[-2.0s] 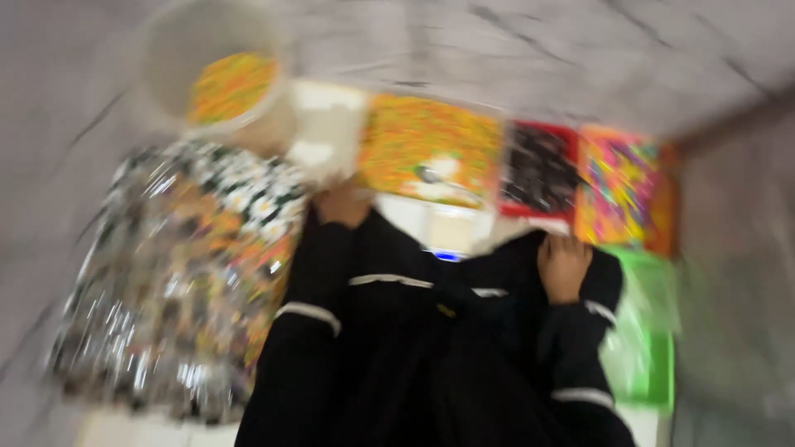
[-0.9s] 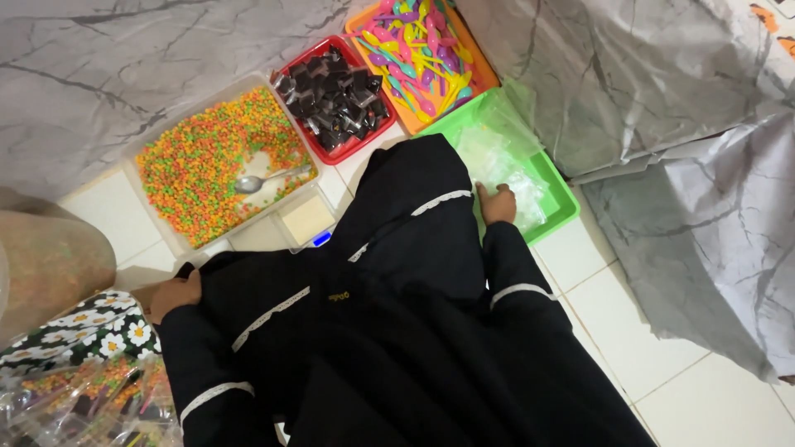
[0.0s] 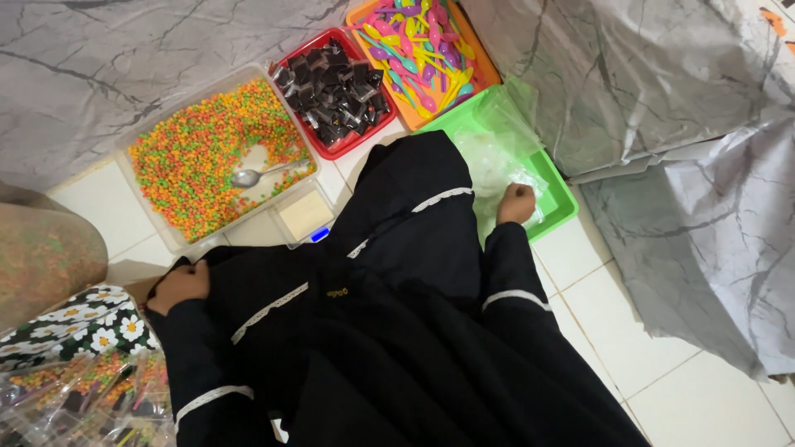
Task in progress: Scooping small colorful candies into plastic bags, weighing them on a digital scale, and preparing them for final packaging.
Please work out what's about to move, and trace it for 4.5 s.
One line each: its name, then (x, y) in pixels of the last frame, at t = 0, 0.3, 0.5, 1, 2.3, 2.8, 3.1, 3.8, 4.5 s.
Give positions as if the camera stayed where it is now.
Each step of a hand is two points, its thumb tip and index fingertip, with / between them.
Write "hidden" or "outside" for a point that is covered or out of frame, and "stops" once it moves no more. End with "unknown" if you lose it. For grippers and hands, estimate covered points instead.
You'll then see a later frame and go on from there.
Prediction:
small clear plastic bag: (499, 189) (486, 153) (451, 145) (385, 141) (366, 169) (365, 163) (362, 166) (359, 164) (327, 154)
left hand: (203, 261)/(194, 271) (279, 238)/(268, 233) (328, 208)/(316, 192) (343, 146)/(340, 135) (359, 187)/(356, 178) (375, 201)/(339, 135) (375, 194)/(352, 137) (374, 188)/(347, 134) (348, 170)/(310, 126)
right hand: (514, 182)/(517, 185) (515, 139)/(513, 138) (480, 124)/(479, 122) (434, 116)/(435, 112) (374, 186)/(370, 183) (383, 171)/(372, 160) (385, 172)/(371, 162) (362, 174)/(359, 169) (428, 122)/(426, 118)

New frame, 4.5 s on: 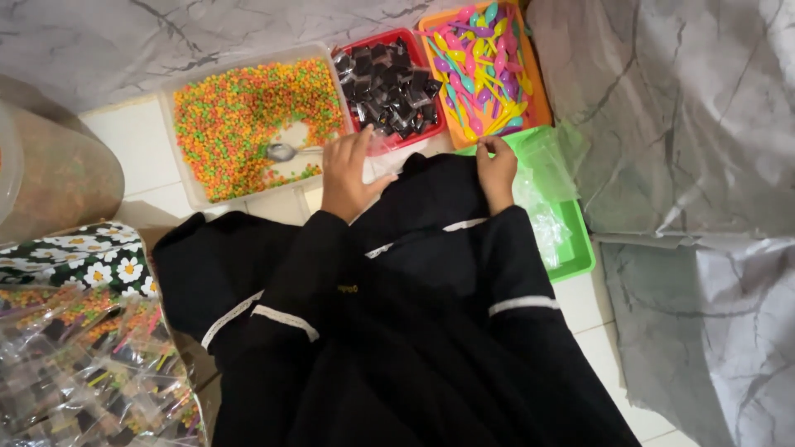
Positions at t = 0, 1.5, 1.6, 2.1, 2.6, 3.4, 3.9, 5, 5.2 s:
small clear plastic bag: (380, 158) (358, 159) (354, 158) (340, 171) (331, 172) (319, 172) (312, 171) (181, 190) (184, 191)
teal plastic spoon: hidden (458, 109) (441, 109) (347, 163) (332, 175) (319, 187) (310, 181) hidden hidden
left hand: (396, 177)/(372, 128) (376, 174)/(350, 130) (375, 177)/(346, 132) (366, 189)/(321, 128) (356, 193)/(316, 135) (340, 192)/(288, 158) (327, 195)/(283, 159) (205, 181)/(154, 176) (208, 179)/(153, 177)
right hand: (479, 147)/(478, 143) (471, 123)/(470, 118) (465, 123)/(463, 116) (379, 155)/(367, 145) (340, 181)/(333, 169) (343, 178)/(340, 174) (341, 179)/(339, 174) (347, 154)/(344, 148) (337, 162)/(338, 152)

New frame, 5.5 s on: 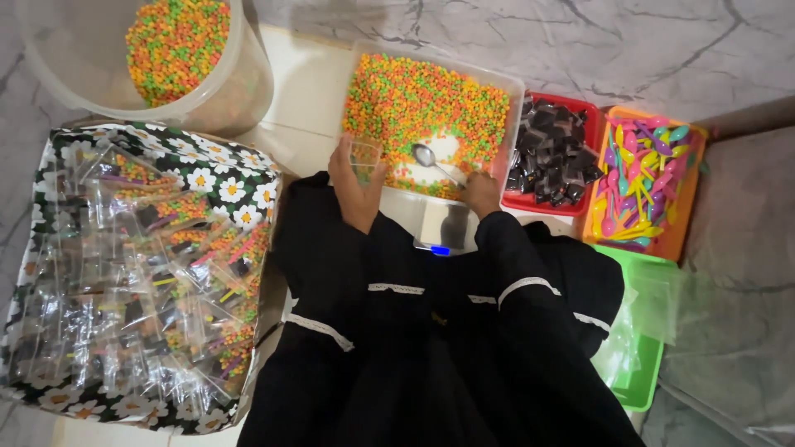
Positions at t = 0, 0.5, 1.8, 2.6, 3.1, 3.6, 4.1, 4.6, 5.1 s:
small clear plastic bag: (364, 159) (367, 163) (406, 160) (451, 148) (393, 140) (349, 141) (355, 142) (390, 151) (429, 151)
metal spoon: (439, 165) (433, 167) (472, 135) (492, 133) (494, 137) (457, 162) (418, 173) (458, 151) (493, 136)
left hand: (386, 165)/(345, 136) (388, 165)/(347, 136) (429, 180)/(397, 139) (469, 165)/(442, 112) (406, 152)/(384, 115) (362, 146)/(333, 111) (366, 150)/(344, 112) (406, 156)/(381, 113) (446, 171)/(424, 120)
right hand: (460, 188)/(468, 184) (463, 189)/(467, 189) (524, 138)/(514, 141) (546, 136)/(535, 135) (549, 149)/(539, 148) (490, 165)/(482, 164) (442, 173)/(436, 171) (506, 163)/(498, 163) (556, 148)/(544, 146)

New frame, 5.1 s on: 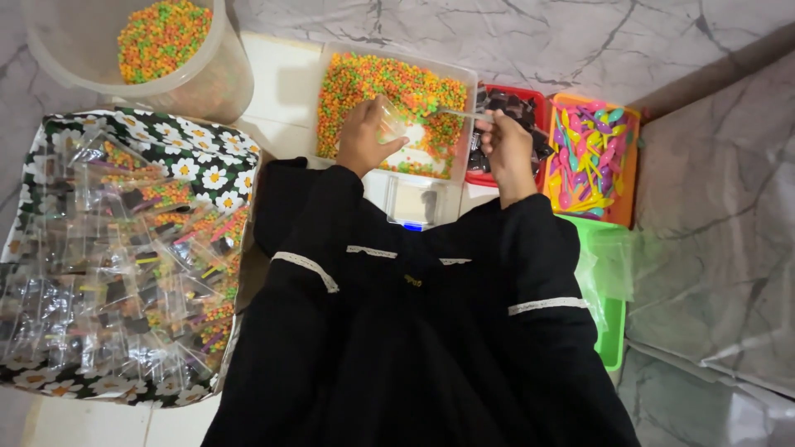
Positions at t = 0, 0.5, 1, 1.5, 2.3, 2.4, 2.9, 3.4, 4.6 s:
small clear plastic bag: (390, 124) (398, 122) (369, 113) (308, 115) (313, 109) (324, 111) (385, 123) (402, 116) (321, 114)
metal spoon: (447, 110) (436, 110) (445, 103) (428, 144) (393, 139) (401, 132) (447, 102) (438, 104) (392, 146)
left hand: (407, 143)/(383, 96) (417, 138)/(388, 90) (383, 125)/(360, 86) (320, 115)/(290, 82) (333, 116)/(293, 75) (343, 120)/(306, 78) (404, 136)/(377, 90) (418, 134)/(395, 84) (339, 121)/(302, 82)
right hand: (499, 110)/(490, 111) (473, 110)/(468, 107) (497, 115)/(486, 109) (461, 149)/(456, 148) (426, 143)/(419, 142) (439, 138)/(431, 137) (501, 101)/(491, 101) (475, 107)/(470, 101) (419, 146)/(415, 145)

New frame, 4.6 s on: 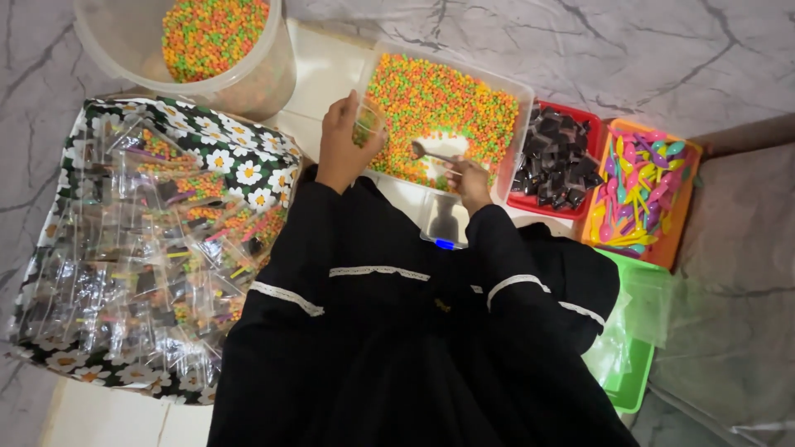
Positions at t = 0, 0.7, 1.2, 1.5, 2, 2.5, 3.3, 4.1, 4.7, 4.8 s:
small clear plastic bag: (368, 125) (398, 132) (432, 135) (432, 135) (401, 127) (380, 118) (417, 129) (399, 132) (432, 144) (446, 147)
metal spoon: (432, 155) (466, 122) (476, 128) (473, 132) (478, 159) (436, 173) (478, 119) (465, 176) stops
left hand: (385, 135)/(352, 89) (414, 146)/(390, 98) (449, 152)/(425, 101) (453, 154)/(424, 103) (409, 132)/(397, 101) (388, 129)/(374, 97) (428, 141)/(407, 101) (416, 142)/(391, 96) (450, 155)/(422, 103) (463, 167)/(440, 113)
right hand: (460, 158)/(456, 157) (515, 126)/(509, 128) (530, 130)/(521, 127) (514, 137)/(504, 133) (513, 170)/(504, 168) (466, 179)/(461, 174) (530, 127)/(516, 122) (494, 187)/(487, 185) (490, 163)/(486, 152) (475, 163)/(475, 140)

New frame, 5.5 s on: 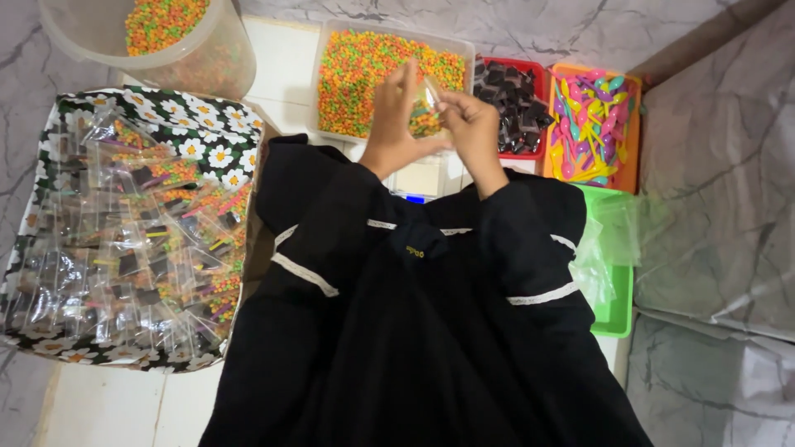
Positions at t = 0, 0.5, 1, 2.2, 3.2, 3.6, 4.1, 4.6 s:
small clear plastic bag: (425, 112) (460, 152) (425, 178) (419, 178) (419, 175) (420, 147) (389, 129) (360, 129)
left hand: (449, 141)/(412, 62) (330, 140)/(306, 128) (317, 151)/(298, 152) (312, 149)/(296, 144) (311, 148)/(290, 149) (382, 169)/(362, 124) (392, 151)/(367, 115) (368, 147)/(343, 126)
right hand: (446, 110)/(442, 96) (495, 149)/(494, 146) (458, 173)/(462, 171) (416, 228)/(431, 221) (447, 182)/(454, 172) (452, 149)/(454, 139) (448, 140)/(449, 135) (457, 155)/(457, 148)

